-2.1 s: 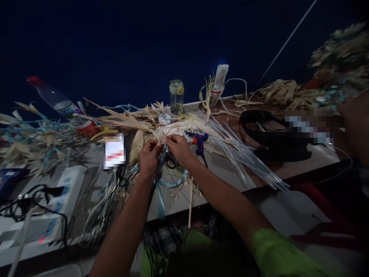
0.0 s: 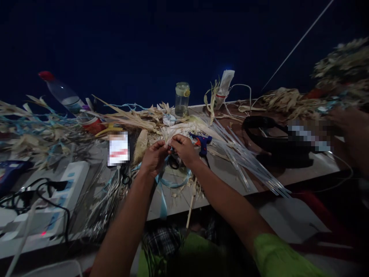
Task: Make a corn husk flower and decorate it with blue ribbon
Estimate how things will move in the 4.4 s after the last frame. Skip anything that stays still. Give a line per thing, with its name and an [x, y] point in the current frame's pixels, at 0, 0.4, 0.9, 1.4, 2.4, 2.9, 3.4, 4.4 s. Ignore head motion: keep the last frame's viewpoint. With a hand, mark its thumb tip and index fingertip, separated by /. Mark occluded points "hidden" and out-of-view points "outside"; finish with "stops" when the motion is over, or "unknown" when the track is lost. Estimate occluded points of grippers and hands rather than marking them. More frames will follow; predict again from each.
right hand: [169, 142]/[171, 145] [169, 142]/[170, 144] [168, 141]/[169, 145] [169, 140]/[168, 144] [171, 139]/[171, 142] [167, 144]/[168, 147] [166, 144]/[167, 142] [178, 131]/[172, 137]

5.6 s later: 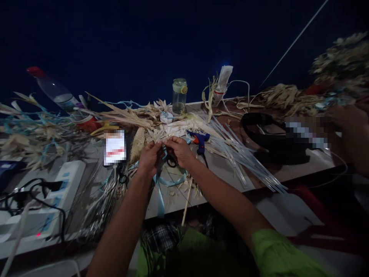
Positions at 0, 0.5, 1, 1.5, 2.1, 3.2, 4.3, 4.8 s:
left hand: [163, 141]/[160, 147] [161, 140]/[159, 141] [165, 142]/[162, 143] [168, 146]/[164, 145] [167, 147]/[164, 145] [167, 146]/[164, 144] [168, 147]/[163, 145] [166, 143]/[167, 144]

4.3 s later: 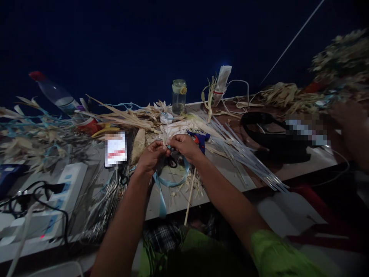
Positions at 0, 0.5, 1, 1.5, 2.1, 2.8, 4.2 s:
right hand: [167, 141]/[171, 146] [169, 140]/[171, 143] [167, 141]/[169, 148] [167, 139]/[170, 146] [167, 139]/[170, 148] [166, 140]/[168, 145] [205, 145]/[209, 152]

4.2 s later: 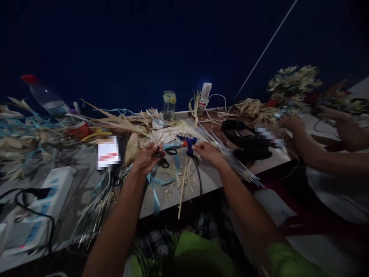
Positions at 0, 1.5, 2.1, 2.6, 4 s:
blue hot glue gun: [189, 143] [198, 126] [182, 143] [181, 143] [191, 138]
right hand: [194, 147]/[197, 153] [191, 128]/[189, 125] [176, 151]/[173, 150] [176, 150]/[175, 151] [186, 134]/[185, 138]

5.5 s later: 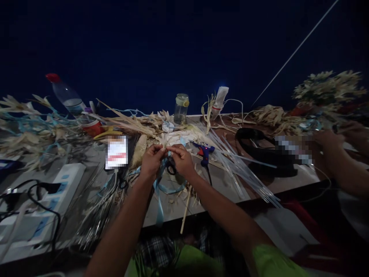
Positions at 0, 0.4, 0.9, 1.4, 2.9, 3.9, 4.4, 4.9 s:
corn husk flower: [164, 143] [166, 143] [166, 143] [172, 145] [168, 145] stops
right hand: [173, 153]/[166, 148] [171, 158]/[163, 150] [180, 149]/[175, 144] [182, 138]/[178, 147] [185, 138]/[185, 146] [188, 139]/[187, 148] [173, 151]/[168, 148] [171, 155]/[167, 150]

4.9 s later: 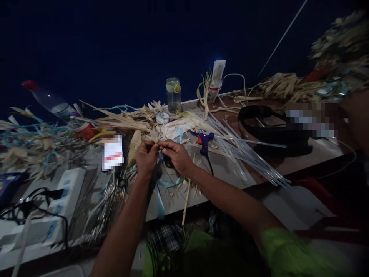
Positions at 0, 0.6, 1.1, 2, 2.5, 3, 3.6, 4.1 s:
corn husk flower: [156, 139] [160, 138] [162, 137] [158, 137] [144, 136] [131, 138] [132, 138] [148, 142]
light blue ribbon: [165, 184] [167, 184] [166, 184] [164, 184] [164, 185] [161, 180] [156, 167] [172, 163]
left hand: [158, 144]/[154, 145] [162, 145]/[159, 145] [163, 144]/[161, 145] [158, 143]/[156, 142] [145, 139]/[146, 140] [128, 139]/[127, 137] [130, 139]/[131, 138] [154, 144]/[152, 147]
right hand: [162, 150]/[158, 145] [167, 134]/[167, 143] [168, 136]/[169, 142] [167, 137]/[165, 144] [177, 134]/[174, 133] [154, 163]/[150, 159] [161, 153]/[158, 155] [187, 125]/[179, 125]

